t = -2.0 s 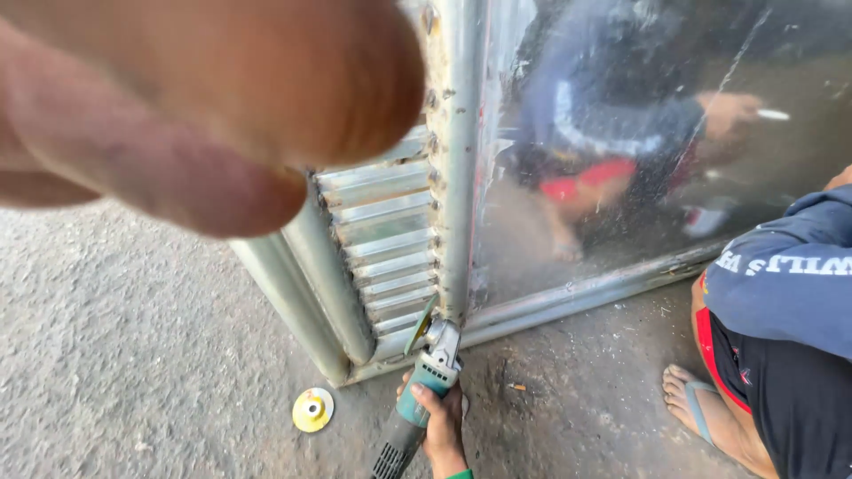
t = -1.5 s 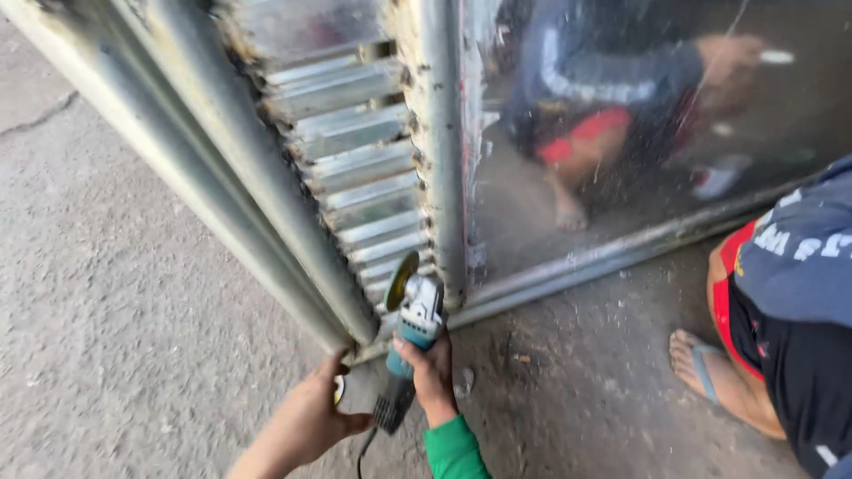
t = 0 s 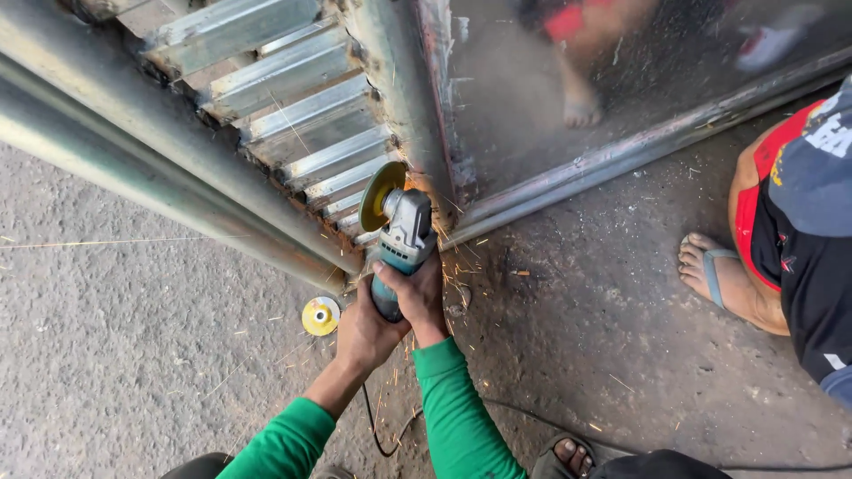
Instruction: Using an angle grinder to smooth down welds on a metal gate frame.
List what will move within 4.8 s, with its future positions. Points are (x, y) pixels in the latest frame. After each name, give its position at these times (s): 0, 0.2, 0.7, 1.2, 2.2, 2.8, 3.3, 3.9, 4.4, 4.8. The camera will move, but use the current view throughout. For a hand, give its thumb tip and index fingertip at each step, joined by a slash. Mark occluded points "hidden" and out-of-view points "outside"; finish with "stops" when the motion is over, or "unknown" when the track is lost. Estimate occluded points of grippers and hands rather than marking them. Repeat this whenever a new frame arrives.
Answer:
teal angle grinder with yellow disc: (399, 249) (398, 248) (399, 253) (396, 248) (397, 247) (397, 249) (385, 232) (384, 232) (389, 230) (387, 226)
left hand: (412, 319)/(380, 282) (413, 316)/(379, 280) (412, 321)/(379, 285) (409, 317)/(379, 280) (416, 317)/(380, 283) (413, 319)/(377, 284) (400, 306)/(365, 271) (400, 306)/(366, 268) (407, 304)/(374, 266) (413, 296)/(379, 262)
right hand: (374, 265)/(402, 236) (372, 263)/(402, 231) (369, 265)/(401, 237) (369, 262)/(402, 234) (370, 259)/(404, 230) (369, 260)/(402, 231) (353, 249)/(393, 215) (357, 249)/(395, 218) (358, 246)/(395, 213) (357, 241)/(397, 207)

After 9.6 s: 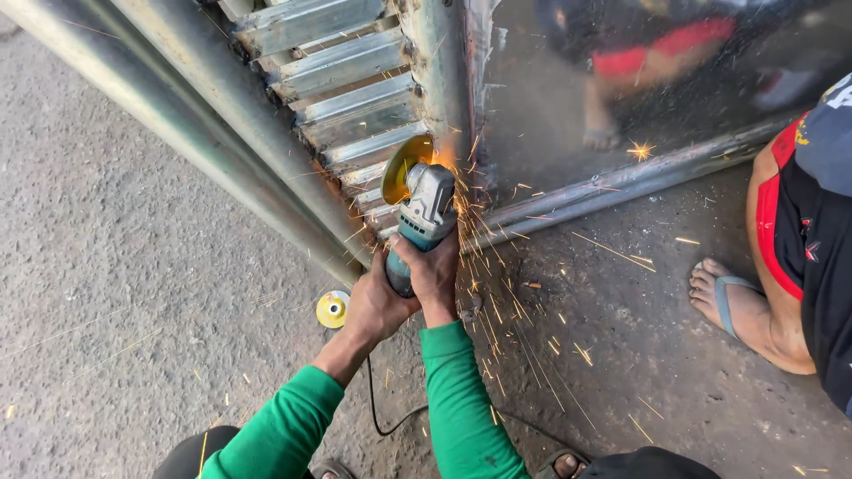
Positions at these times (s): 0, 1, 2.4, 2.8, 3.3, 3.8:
teal angle grinder with yellow disc: (418, 228) (416, 227) (412, 205) (393, 202) (407, 195) (410, 195)
left hand: (425, 295)/(397, 261) (425, 296)/(395, 259) (427, 288)/(390, 247) (424, 282)/(388, 253) (426, 273)/(393, 237) (434, 274)/(401, 230)
right hand: (387, 235)/(422, 211) (390, 235)/(423, 209) (383, 214)/(429, 176) (368, 223)/(413, 185) (380, 209)/(427, 174) (383, 208)/(425, 176)

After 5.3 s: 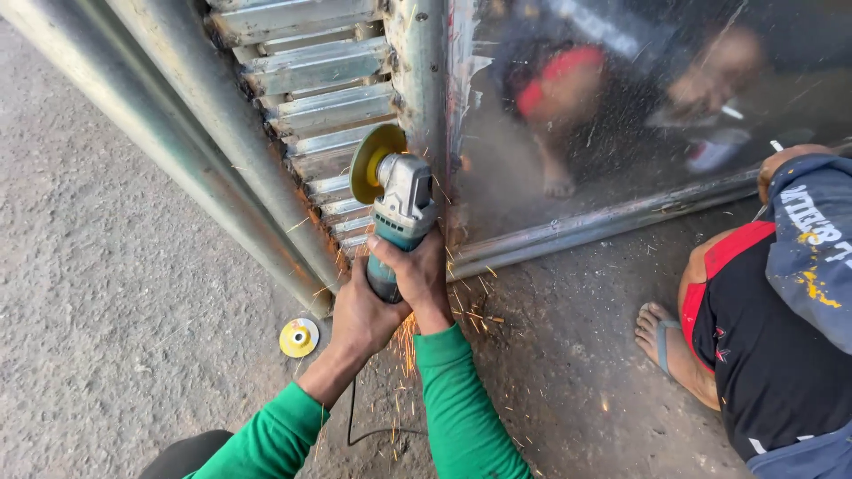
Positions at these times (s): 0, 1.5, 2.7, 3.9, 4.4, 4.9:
right hand: (363, 239)/(389, 214) (370, 240)/(378, 216) (371, 251)/(384, 233) (358, 237)/(388, 214) (360, 234)/(391, 212) (361, 232)/(391, 205)

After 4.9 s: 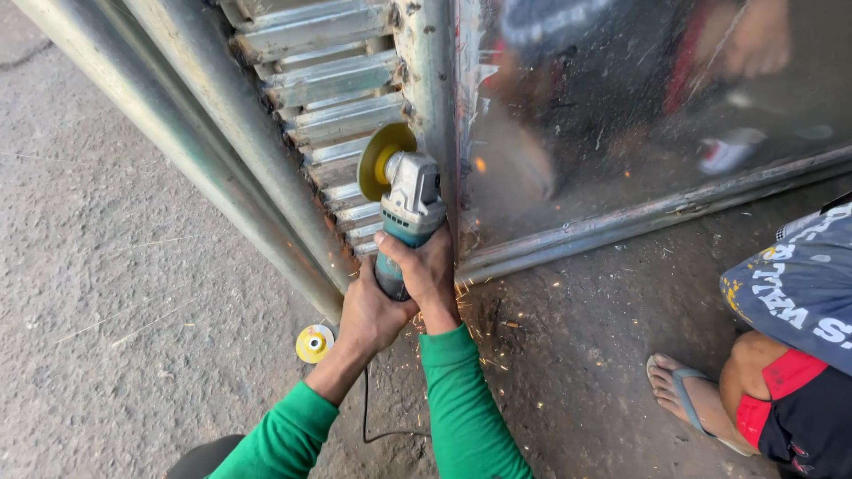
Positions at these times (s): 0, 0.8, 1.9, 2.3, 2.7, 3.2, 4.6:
teal angle grinder with yellow disc: (403, 221) (396, 235) (401, 241) (401, 236) (402, 238) (397, 239) (409, 216)
left hand: (420, 296)/(387, 268) (413, 308)/(380, 281) (413, 313)/(380, 281) (412, 309)/(380, 277) (410, 317)/(375, 282) (422, 310)/(384, 283) (427, 302)/(388, 267)
right hand: (376, 232)/(405, 206) (370, 246)/(398, 227) (374, 254)/(400, 234) (368, 248)/(397, 226) (375, 251)/(397, 236) (372, 254)/(398, 232) (382, 221)/(406, 211)

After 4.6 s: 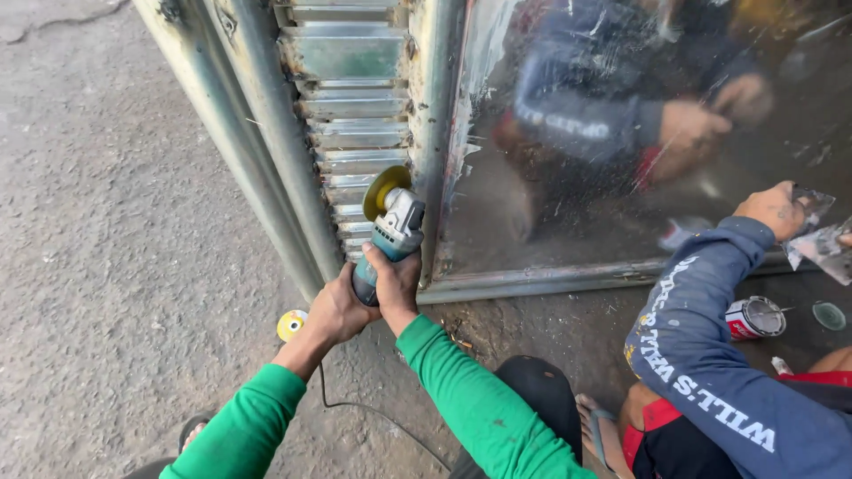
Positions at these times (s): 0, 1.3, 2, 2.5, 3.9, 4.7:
right hand: (366, 240)/(387, 234) (363, 236)/(392, 219) stops

